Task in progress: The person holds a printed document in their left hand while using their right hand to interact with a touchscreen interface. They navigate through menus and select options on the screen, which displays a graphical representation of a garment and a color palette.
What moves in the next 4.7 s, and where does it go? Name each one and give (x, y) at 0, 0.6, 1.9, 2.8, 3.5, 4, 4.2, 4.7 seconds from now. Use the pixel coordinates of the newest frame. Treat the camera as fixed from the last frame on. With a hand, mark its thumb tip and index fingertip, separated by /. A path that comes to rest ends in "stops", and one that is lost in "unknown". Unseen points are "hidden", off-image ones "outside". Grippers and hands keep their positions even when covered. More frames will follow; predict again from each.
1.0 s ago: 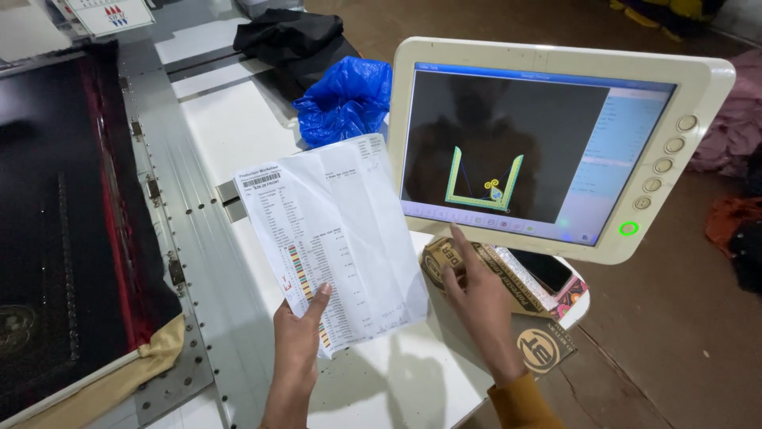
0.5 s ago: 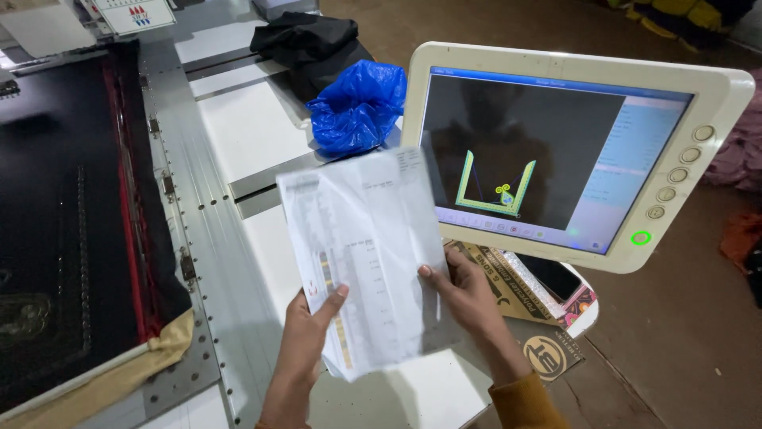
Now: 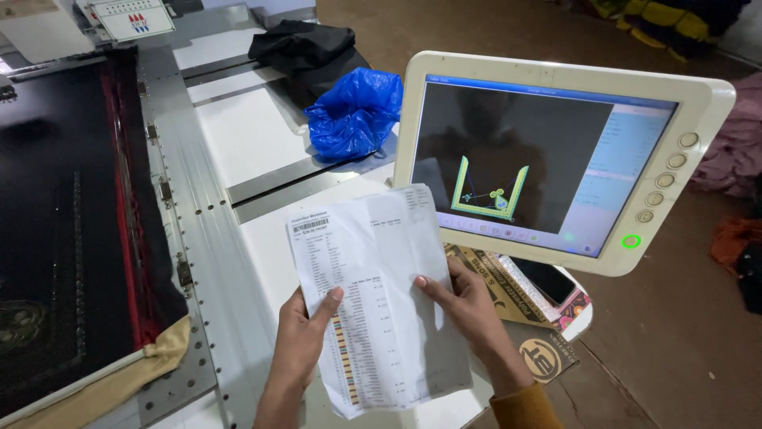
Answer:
white printed worksheet: (380, 299) (366, 321) (355, 278) (370, 268) (352, 263) stops
left hand: (341, 290)/(340, 277) (333, 323)/(337, 314) (330, 281)/(327, 272) (342, 292)/(345, 281) (328, 286)/(327, 277) (326, 288)/(325, 278) (328, 290)/(328, 278) (323, 294)/(322, 281)
right hand: (421, 282)/(420, 265) (417, 313)/(418, 296) (454, 256)/(438, 248) (428, 278)/(425, 277) (451, 265)/(464, 220) (445, 281)/(463, 230) stops

